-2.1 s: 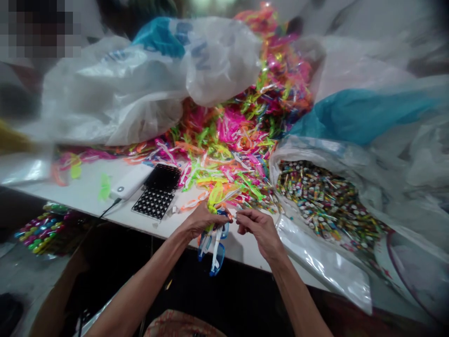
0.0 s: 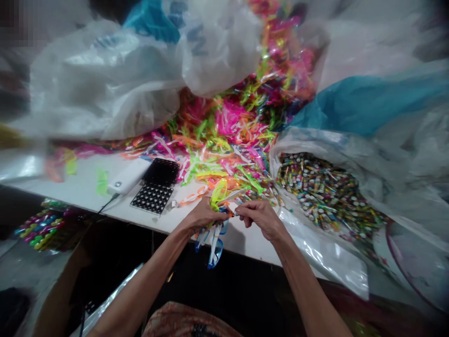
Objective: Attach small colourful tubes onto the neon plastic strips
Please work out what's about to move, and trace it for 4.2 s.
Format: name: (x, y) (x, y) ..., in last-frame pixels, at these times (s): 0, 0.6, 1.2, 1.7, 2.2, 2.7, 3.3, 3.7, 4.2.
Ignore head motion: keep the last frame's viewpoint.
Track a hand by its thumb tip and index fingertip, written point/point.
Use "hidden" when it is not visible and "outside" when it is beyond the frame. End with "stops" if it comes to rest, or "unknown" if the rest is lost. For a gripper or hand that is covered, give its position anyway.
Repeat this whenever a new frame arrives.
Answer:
bunch of yellow and blue plastic glasses frames: (215, 224) (211, 224) (216, 212) (212, 209) (218, 214) (215, 221) (218, 220) (220, 221) (221, 216)
small colourful tube: (236, 213) (231, 212) (227, 208) hidden hidden hidden hidden hidden hidden
small colourful tube: hidden hidden hidden hidden (268, 198) (224, 224) (241, 218) (239, 220) (236, 221)
left hand: (231, 217)/(231, 212) (228, 216)/(227, 211) (228, 208)/(226, 210) (228, 201)/(226, 193) (232, 207)/(230, 203) (232, 207)/(230, 203) (233, 227)/(230, 219) (233, 229)/(229, 221) (231, 231)/(228, 225)
right hand: (237, 209)/(236, 214) (232, 208)/(231, 213) (230, 206)/(227, 209) (300, 190)/(297, 183) (272, 195)/(265, 199) (226, 222)/(224, 228) (243, 214)/(240, 216) (243, 220)/(241, 216) (239, 222)/(238, 216)

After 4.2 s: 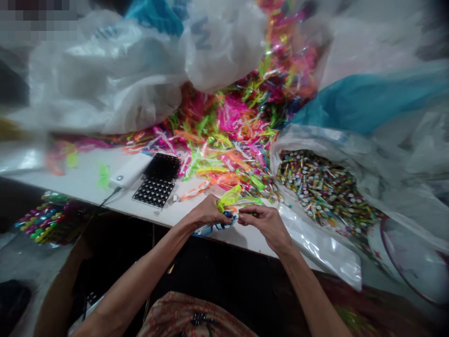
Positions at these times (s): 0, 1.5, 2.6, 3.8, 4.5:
small colourful tube: hidden (279, 188) (246, 209) (243, 218) (241, 224)
left hand: (233, 223)/(230, 219) (244, 221)/(247, 212) (239, 219)/(240, 203) (237, 225)/(237, 219) (236, 229)/(236, 224)
right hand: (241, 215)/(239, 210) (284, 190)/(284, 190) (249, 204)/(250, 200) (248, 214)/(250, 226) (245, 219)/(244, 229)

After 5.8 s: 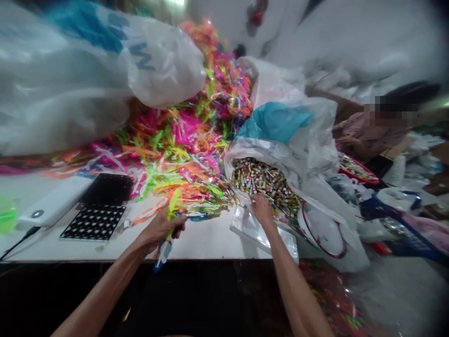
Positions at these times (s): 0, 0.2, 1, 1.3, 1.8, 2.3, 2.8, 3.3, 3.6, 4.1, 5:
bunch of yellow and blue plastic glasses frames: (169, 227) (180, 232) (183, 231) (183, 231) (178, 233) (186, 235) (191, 242) (190, 228) (189, 235) (176, 195) (189, 234)
small colourful tube: hidden hidden (202, 229) (201, 231) (198, 241) (195, 248) (183, 258) (191, 241) (190, 246) hidden hidden
left hand: (191, 216)/(187, 219) (196, 227)/(193, 227) (198, 235)/(200, 234) (198, 237)/(200, 236) (193, 244)/(193, 245) (192, 249)/(190, 251) (183, 254)/(180, 256) (187, 241)/(183, 245) (189, 244)/(181, 248) (186, 198)/(186, 200) (206, 226)/(204, 229)

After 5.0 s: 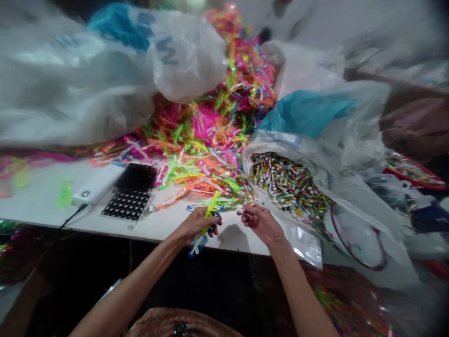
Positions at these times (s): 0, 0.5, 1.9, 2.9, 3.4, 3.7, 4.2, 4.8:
bunch of yellow and blue plastic glasses frames: (206, 223) (207, 217) (214, 195) hidden hidden hidden hidden hidden
yellow plastic glasses frame: hidden hidden hidden hidden hidden hidden (227, 215) (217, 234)
heap of assembled neon glasses frames: (210, 184) (210, 184) (210, 184) (213, 161) (213, 161) (211, 170) stops
small colourful tube: (241, 213) (220, 215) hidden hidden hidden hidden hidden hidden
left hand: (223, 216)/(220, 220) (221, 222)/(220, 225) (219, 199)/(220, 209) (208, 179)/(216, 164) (208, 182)/(216, 170) (209, 187)/(213, 176) (236, 211)/(231, 217) (232, 218)/(227, 222)
right hand: (246, 208)/(246, 208) (225, 211)/(227, 204) (220, 197)/(223, 194) (213, 178)/(219, 166) (217, 181)/(224, 164) (246, 189)/(254, 172) (276, 201)/(275, 200) (236, 210)/(236, 211)

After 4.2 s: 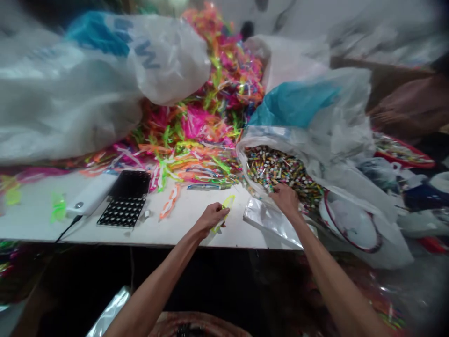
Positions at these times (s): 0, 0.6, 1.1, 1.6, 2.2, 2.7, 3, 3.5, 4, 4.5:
orange plastic glasses frame: (169, 203) (169, 203) (169, 203) (169, 203) (180, 214) (194, 228) (205, 230) (202, 230) (202, 232) (197, 224)
yellow plastic glasses frame: (223, 213) (213, 233) (216, 229) (212, 225) (208, 192) stops
small colourful tube: hidden (229, 212) (227, 219) (220, 217) (230, 196) stops
small colourful tube: hidden hidden hidden hidden hidden (275, 192) (228, 211) (217, 216) (214, 222) (209, 219)
left hand: (231, 208)/(226, 214) (225, 216)/(222, 220) (222, 222)/(224, 225) (220, 214)/(216, 222) (178, 194)/(176, 193) (212, 201)/(211, 206) (223, 216)/(224, 219) (215, 223)/(218, 224) (215, 223)/(215, 230) (213, 221)/(210, 228)
right hand: (270, 194)/(269, 194) (229, 208)/(230, 208) (228, 216)/(230, 213) (220, 216)/(220, 212) (278, 197)/(277, 193) (268, 196)/(268, 198) (231, 216)/(228, 212) (223, 221)/(219, 215) (221, 226)/(218, 220) (215, 226)/(212, 225)

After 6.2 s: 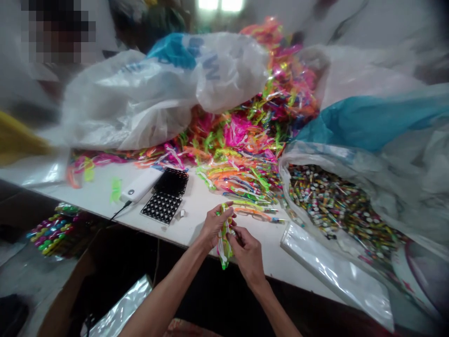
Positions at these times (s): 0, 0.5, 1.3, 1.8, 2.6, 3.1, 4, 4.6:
bunch of green plastic glasses frames: (224, 240) (219, 247) (215, 252) (220, 252) (239, 201) (230, 257) (234, 256) (235, 263)
small colourful tube: (236, 235) (246, 227) (245, 238) (249, 243) (266, 212) hidden hidden hidden
left hand: (233, 209)/(231, 206) (241, 227)/(240, 232) (242, 241)/(240, 247) (245, 241)/(242, 247) (254, 196)/(251, 201) (259, 232)/(251, 241) (271, 241)/(267, 246) (273, 240)/(267, 257)
right hand: (229, 232)/(228, 228) (251, 227)/(245, 221) (248, 240)/(242, 235) (252, 245)/(246, 240) (268, 213)/(264, 206) (333, 228)/(326, 222) (279, 234)/(273, 233) (280, 241)/(273, 239)

